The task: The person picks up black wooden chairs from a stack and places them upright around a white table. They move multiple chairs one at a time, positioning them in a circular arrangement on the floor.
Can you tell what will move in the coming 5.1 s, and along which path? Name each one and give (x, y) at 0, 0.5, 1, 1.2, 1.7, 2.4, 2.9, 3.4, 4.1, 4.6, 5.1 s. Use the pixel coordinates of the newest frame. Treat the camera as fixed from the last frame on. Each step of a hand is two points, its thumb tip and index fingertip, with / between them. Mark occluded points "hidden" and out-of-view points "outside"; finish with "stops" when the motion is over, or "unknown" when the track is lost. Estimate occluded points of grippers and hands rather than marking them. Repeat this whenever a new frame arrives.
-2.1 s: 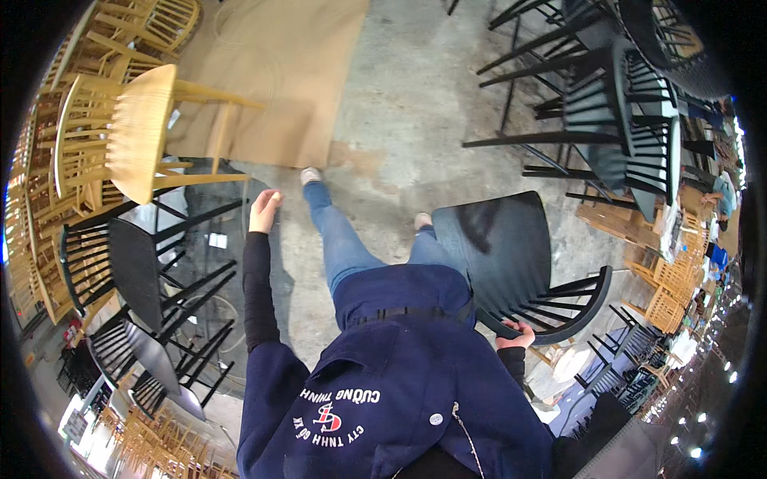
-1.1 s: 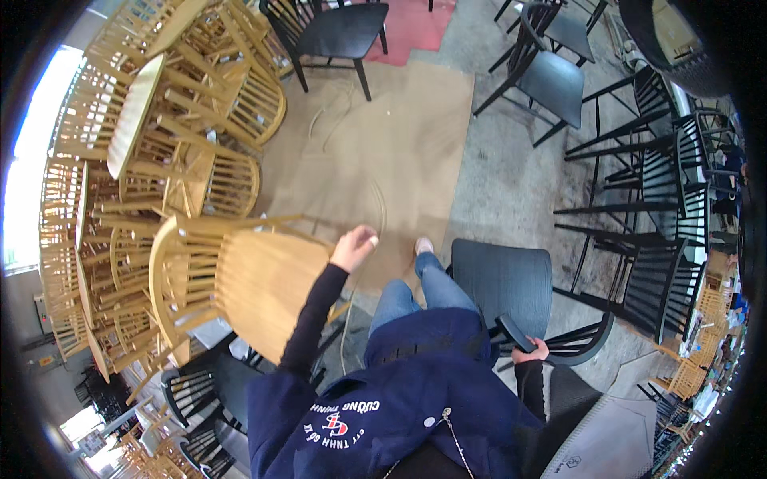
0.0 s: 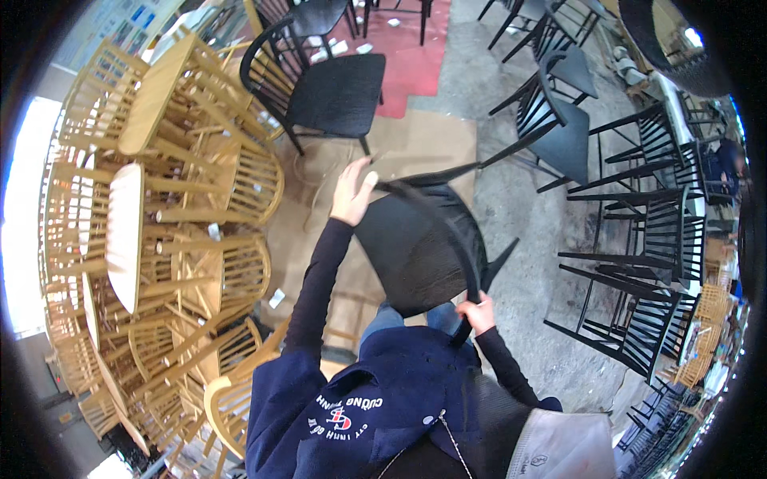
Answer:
black spindle-back chair: (425, 245) (420, 203) (451, 123) (448, 96) (442, 65) (443, 57) (422, 40) (394, 40) (385, 38) (384, 49) (376, 45)
left hand: (375, 178)/(369, 162) (363, 202)/(355, 221) (408, 115)/(405, 135) (400, 79)/(402, 96) (401, 56)/(405, 68) (416, 38)/(428, 43) (390, 5)/(395, 16) (355, 18)/(354, 18) (353, 13)/(351, 12) (336, 11)/(329, 12) (330, 6)/(319, 8)
right hand: (461, 306)/(466, 302) (492, 245)/(488, 229) (530, 125)/(521, 117) (522, 90)/(516, 83) (498, 27)/(492, 26) outside outside (460, 19)/(460, 21) (471, 33)/(470, 35) (476, 50)/(476, 52) (474, 51)/(476, 55)

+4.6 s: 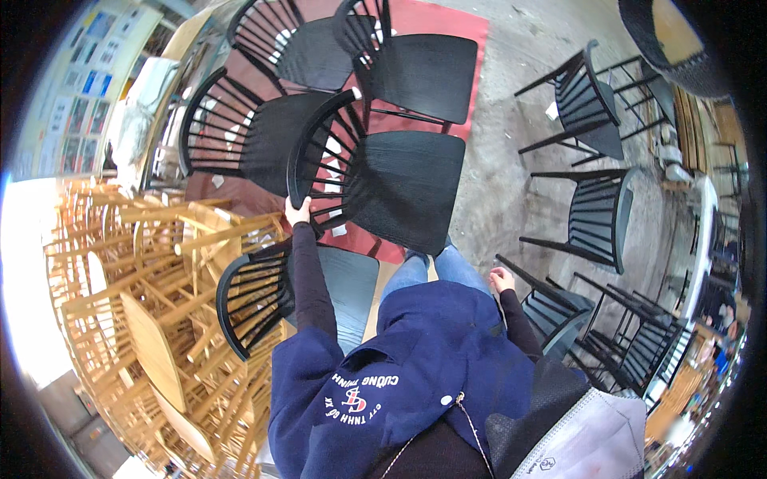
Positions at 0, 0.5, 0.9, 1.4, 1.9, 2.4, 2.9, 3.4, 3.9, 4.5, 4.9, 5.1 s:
black spindle-back chair: (383, 182) (377, 168) (387, 173) (419, 170) stops
black spindle-back chair: (599, 218) (599, 218) (599, 218) (599, 218) (596, 217) (601, 223) (629, 229) (650, 227) (666, 226) (670, 218) stops
left hand: (308, 198)/(299, 195) (298, 179)/(285, 175) (292, 176)/(274, 178) (496, 233)/(495, 228) (577, 209)/(573, 205) (626, 192)/(625, 196) (660, 200)/(660, 197) (681, 210)/(680, 208) (694, 196)/(690, 196) (667, 166)/(663, 167) (656, 178)/(655, 180) (650, 187)/(648, 188)
right hand: (490, 274)/(490, 272) (484, 291)/(486, 289) (485, 315)/(487, 314) (527, 283)/(530, 281) (611, 270)/(599, 262) (620, 266)/(619, 267) (650, 261)/(648, 262) (670, 260)/(670, 262) (685, 246)/(681, 245) (701, 195)/(697, 193) (681, 163)/(678, 161) (675, 149)/(672, 147)

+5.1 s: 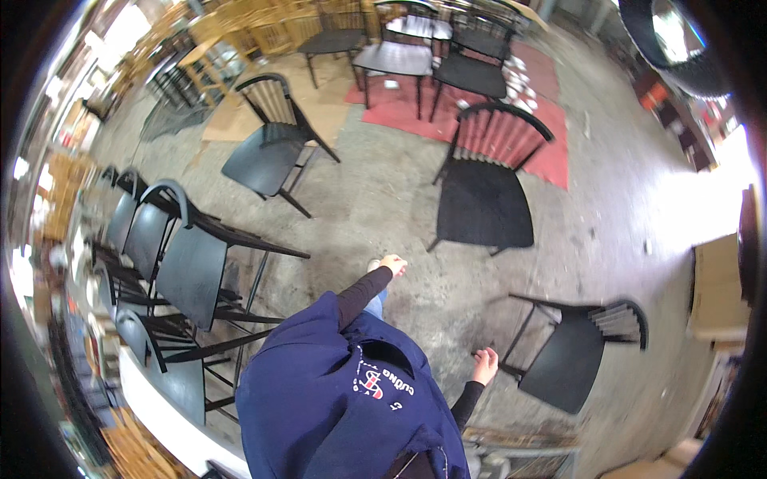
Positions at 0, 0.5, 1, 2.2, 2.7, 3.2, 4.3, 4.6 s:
black spindle-back chair: (485, 192) (485, 192) (485, 192) (455, 191) (427, 217) (396, 303) (397, 315) (397, 315)
left hand: (408, 263)/(406, 264) (279, 100)/(294, 97) (392, 37)/(414, 53) (497, 131)/(490, 128) (464, 156)/(460, 148) (455, 263)/(455, 256) (470, 268)/(464, 262) (420, 222)/(424, 217)
right hand: (484, 351)/(486, 348) (417, 241)/(422, 236) (446, 138)/(453, 137) (407, 131)/(411, 136) (362, 167)/(367, 171) (362, 240)/(360, 247) (313, 165)/(303, 169) (304, 117)/(294, 117)

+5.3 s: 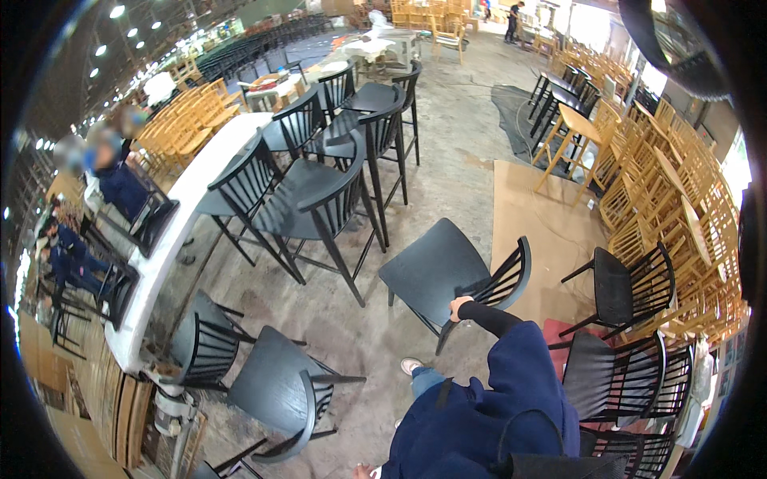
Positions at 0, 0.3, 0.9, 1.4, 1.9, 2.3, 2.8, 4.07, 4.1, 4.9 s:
black spindle-back chair: (449, 275) (442, 298) (436, 338) (439, 334) (443, 348) (434, 402) (416, 415) (396, 409) stops
left hand: (353, 459)/(360, 460) (359, 466)/(364, 467) (401, 424)/(398, 422) (429, 385)/(428, 389) (426, 398)/(431, 402) (442, 462)/(449, 462) (423, 472)/(433, 472) outside outside outside
right hand: (456, 317)/(456, 311) (435, 342)/(440, 331) (443, 392)/(448, 376) (513, 321)/(516, 316) (510, 324)/(514, 327) (496, 360)/(501, 362) (469, 375)/(471, 369) outside outside outside

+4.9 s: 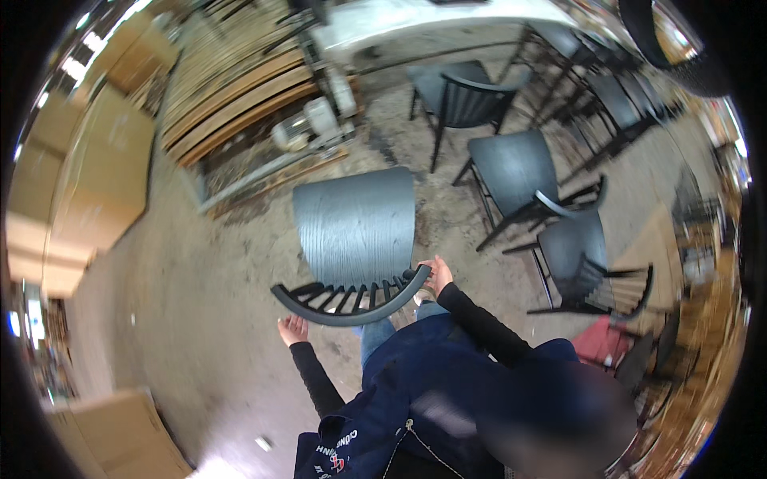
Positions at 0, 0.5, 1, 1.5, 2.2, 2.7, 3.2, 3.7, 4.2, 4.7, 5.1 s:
black spindle-back bar stool: (356, 242) (356, 238) (378, 278) (454, 393) (566, 420) (602, 409) (640, 369) (664, 329) (685, 292) (692, 259) (696, 258)
left hand: (279, 318)/(290, 315) (294, 285)/(305, 284) (282, 286)/(285, 295) (382, 403)/(378, 402) (560, 411)/(555, 411) (600, 406)/(595, 405) (643, 366)/(640, 367) (673, 311)/(671, 314) (686, 290)/(685, 292) (696, 247)/(695, 250) (703, 246)/(703, 249)
right hand: (433, 257)/(420, 264) (403, 276)/(422, 277) (380, 353)/(386, 356) (444, 473)/(441, 469) (548, 478)/(545, 476) (585, 463)/(582, 461) (630, 424)/(628, 422) (669, 374)/(667, 371) (693, 340)/(691, 339) (706, 294)/(704, 293) (708, 291)/(706, 291)

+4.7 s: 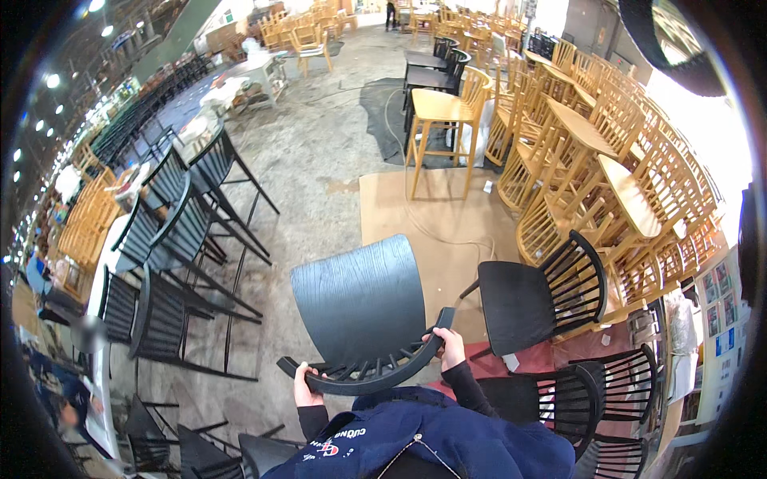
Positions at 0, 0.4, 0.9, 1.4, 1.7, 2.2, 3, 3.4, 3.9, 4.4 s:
black spindle-back bar stool: (362, 311) (390, 253) (449, 172) (478, 161) (472, 155) (465, 146) (466, 144) (473, 145) (470, 165) (469, 173)
left hand: (303, 365)/(306, 370) (334, 297)/(337, 303) (418, 189)/(415, 187) (451, 149)/(450, 150) (450, 133)/(446, 136) (439, 142)/(434, 133) (437, 140)/(428, 137) (440, 144)/(432, 141) (434, 143)/(429, 143) (435, 146)/(429, 147)
right hand: (438, 329)/(435, 332) (458, 272)/(454, 277) (502, 226)/(499, 227) (476, 207)/(476, 209) (468, 198)/(461, 204) (462, 180)/(458, 183) (464, 163)/(463, 171) (472, 165)/(471, 174) (500, 204)/(500, 212) (502, 218)/(501, 220)

